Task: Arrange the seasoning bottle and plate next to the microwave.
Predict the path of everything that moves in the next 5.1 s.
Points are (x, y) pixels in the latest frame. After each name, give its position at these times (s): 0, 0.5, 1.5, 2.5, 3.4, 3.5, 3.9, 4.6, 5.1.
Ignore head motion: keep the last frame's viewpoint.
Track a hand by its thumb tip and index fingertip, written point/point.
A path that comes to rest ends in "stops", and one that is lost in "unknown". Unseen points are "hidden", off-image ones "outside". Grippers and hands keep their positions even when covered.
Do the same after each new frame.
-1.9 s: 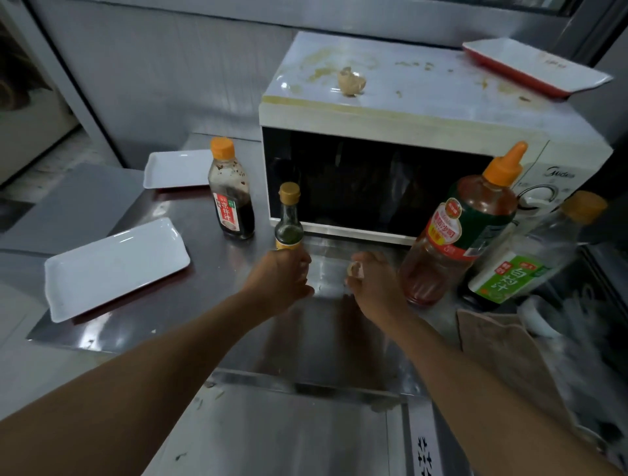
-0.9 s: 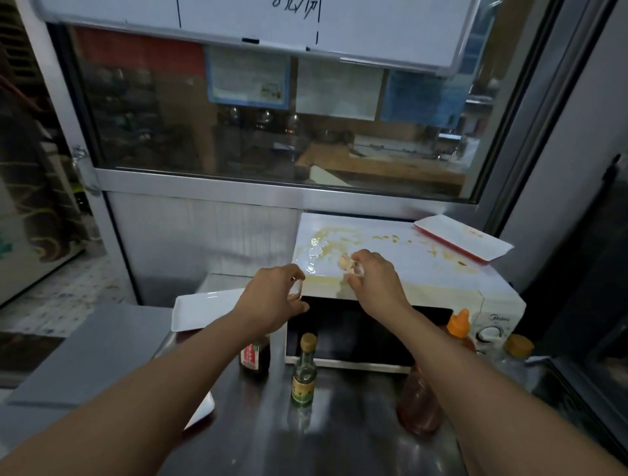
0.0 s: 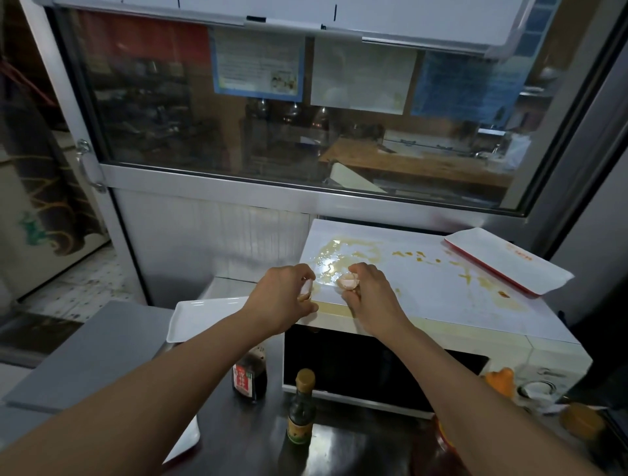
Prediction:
white crumpled scrap with eggshell: (306, 288) (308, 291) (310, 291) (319, 290) (321, 293) (323, 292) (322, 289) (322, 289) (333, 294)
broken eggshell half: (348, 282) (345, 284) (343, 287) (372, 270) (372, 284) (374, 285) (367, 279) (366, 276) (388, 282)
beige eggshell half: (360, 292) (360, 292) (360, 292) (360, 292) (365, 295) (367, 295) (366, 293) (367, 289) (391, 298)
left hand: (320, 302)/(314, 272) (322, 306)/(317, 276) (323, 306)/(318, 276) (334, 304)/(328, 274) (335, 308)/(330, 279) (336, 307)/(330, 278) (337, 304)/(330, 275) (336, 304)/(330, 274) (348, 311)/(342, 279)
right hand: (344, 288)/(349, 266) (347, 291)/(351, 271) (340, 293)/(348, 267) (377, 276)/(377, 275) (358, 303)/(376, 287) (359, 301)/(378, 285) (353, 301)/(362, 264) (361, 291)/(361, 266) (380, 299)/(380, 271)

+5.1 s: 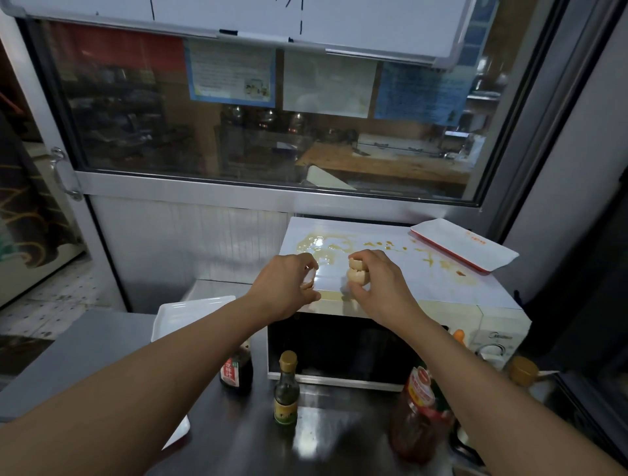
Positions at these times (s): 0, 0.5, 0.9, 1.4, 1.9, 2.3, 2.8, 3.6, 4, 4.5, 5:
white crumpled scrap with eggshell: (308, 278) (310, 336) outside hidden hidden hidden hidden hidden hidden hidden hidden
broken eggshell half: (356, 264) (380, 344) outside hidden hidden hidden hidden hidden hidden hidden hidden
beige eggshell half: (358, 277) (376, 363) outside hidden hidden hidden hidden hidden hidden hidden hidden
left hand: (322, 291)/(316, 264) (322, 367)/(330, 323) outside unknown
right hand: (349, 279)/(349, 256) (371, 371)/(375, 336) outside unknown

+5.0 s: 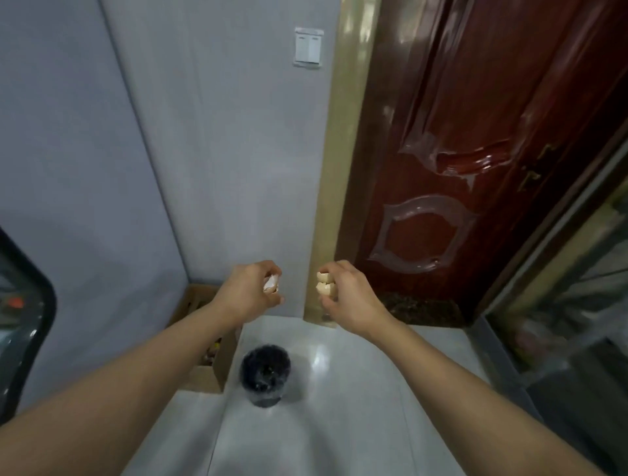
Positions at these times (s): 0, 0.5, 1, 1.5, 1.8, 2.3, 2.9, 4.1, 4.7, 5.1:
white crumpled scrap with eggshell: (271, 284) (279, 273) (261, 251) (277, 260) (278, 291) (270, 348) (267, 368) (301, 312) hidden hidden
broken eggshell half: (324, 277) (309, 258) (278, 244) (278, 254) (277, 282) (271, 335) (271, 363) hidden hidden hidden
beige eggshell half: (326, 289) (312, 268) (283, 249) (285, 258) (282, 286) (276, 338) (275, 365) (307, 316) hidden hidden
left hand: (283, 295)/(279, 273) (288, 282)/(278, 267) (266, 262)/(255, 254) (278, 273)/(263, 269) (281, 300)/(268, 299) (274, 353)/(261, 351) (267, 374)/(255, 369) (260, 312)/(238, 306) (235, 299)/(195, 293) (156, 401)/(62, 416)
right hand: (325, 293)/(320, 276) (312, 269)/(304, 259) (282, 251)/(273, 243) (285, 262)/(273, 256) (282, 288)/(271, 283) (276, 342)/(267, 337) (277, 367)/(268, 364) (288, 303)/(267, 297) (274, 282)/(238, 277) (214, 325)/(150, 320)

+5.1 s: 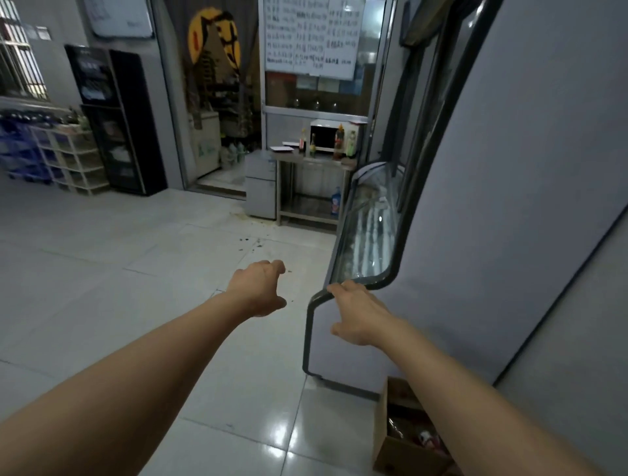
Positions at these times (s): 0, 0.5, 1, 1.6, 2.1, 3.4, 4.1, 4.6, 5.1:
left hand: (282, 293)/(278, 261) (200, 231)/(201, 205) (198, 194)/(198, 177) (219, 167)/(220, 156) (230, 148)/(231, 139) (273, 128)/(274, 123) (289, 128)/(290, 123) (299, 131)/(300, 128) (308, 136)/(309, 134)
right hand: (327, 319)/(326, 281) (229, 240)/(237, 210) (219, 198)/(228, 176) (236, 168)/(242, 154) (242, 149)/(249, 139) (282, 129)/(287, 122) (298, 127)/(303, 122) (308, 129)/(313, 124) (316, 134)/(323, 131)

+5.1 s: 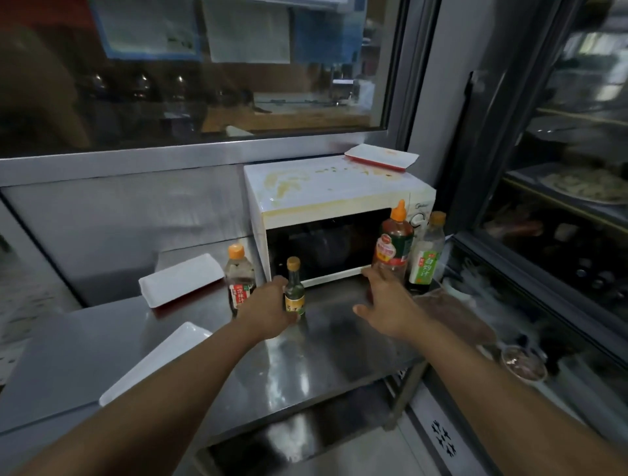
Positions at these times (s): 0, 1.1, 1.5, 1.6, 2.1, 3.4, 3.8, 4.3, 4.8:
small green bottle with gold cap: (294, 292) (297, 292) (312, 288) (319, 283) (331, 276) (171, 278) (99, 257) (128, 230) (156, 220)
ketchup squeeze bottle with orange nozzle: (392, 248) (392, 248) (392, 248) (392, 248) (391, 255) (251, 235) (195, 201) (203, 186) (214, 194)
left hand: (299, 313)/(288, 288) (301, 281)/(293, 280) (318, 275)/(309, 273) (323, 271)/(316, 269) (335, 262)/(327, 260) (174, 254)/(158, 261) (105, 233)/(82, 240) (130, 211)/(115, 216) (159, 208)/(146, 212)
right hand: (352, 303)/(364, 266) (352, 293)/(361, 268) (378, 276)/(395, 255) (387, 265)/(411, 243) (377, 247)/(406, 231) (224, 215)/(261, 189) (164, 177)/(206, 158) (182, 168)/(211, 151) (196, 182)/(220, 168)

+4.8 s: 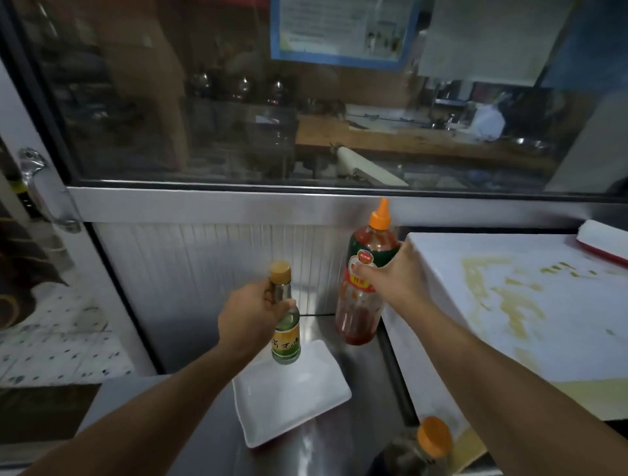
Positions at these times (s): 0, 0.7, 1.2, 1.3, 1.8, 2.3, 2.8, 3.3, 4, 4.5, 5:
small green bottle with gold cap: (285, 318) (294, 303) (298, 296) (299, 296) (313, 292) (330, 294) (334, 299) stops
ketchup squeeze bottle with orange nozzle: (366, 278) (367, 290) (368, 290) stops
left hand: (291, 297)/(276, 307) (302, 289)/(294, 289) (306, 282)/(299, 280) (307, 282)/(300, 280) (320, 280)/(314, 278) (340, 285)/(331, 283) (342, 291)/(336, 287) (331, 309)/(326, 296) (324, 300)/(316, 279) (348, 321)/(349, 292) (415, 452)/(410, 389)
right hand: (351, 261)/(384, 240) (357, 283)/(386, 264) (351, 291)/(389, 285) (352, 291)/(389, 287) (363, 294)/(393, 290) (367, 310)/(387, 293) (372, 318)/(386, 293) (368, 319)/(386, 296) (369, 320)/(391, 289) (409, 356)/(439, 305) outside/(553, 427)

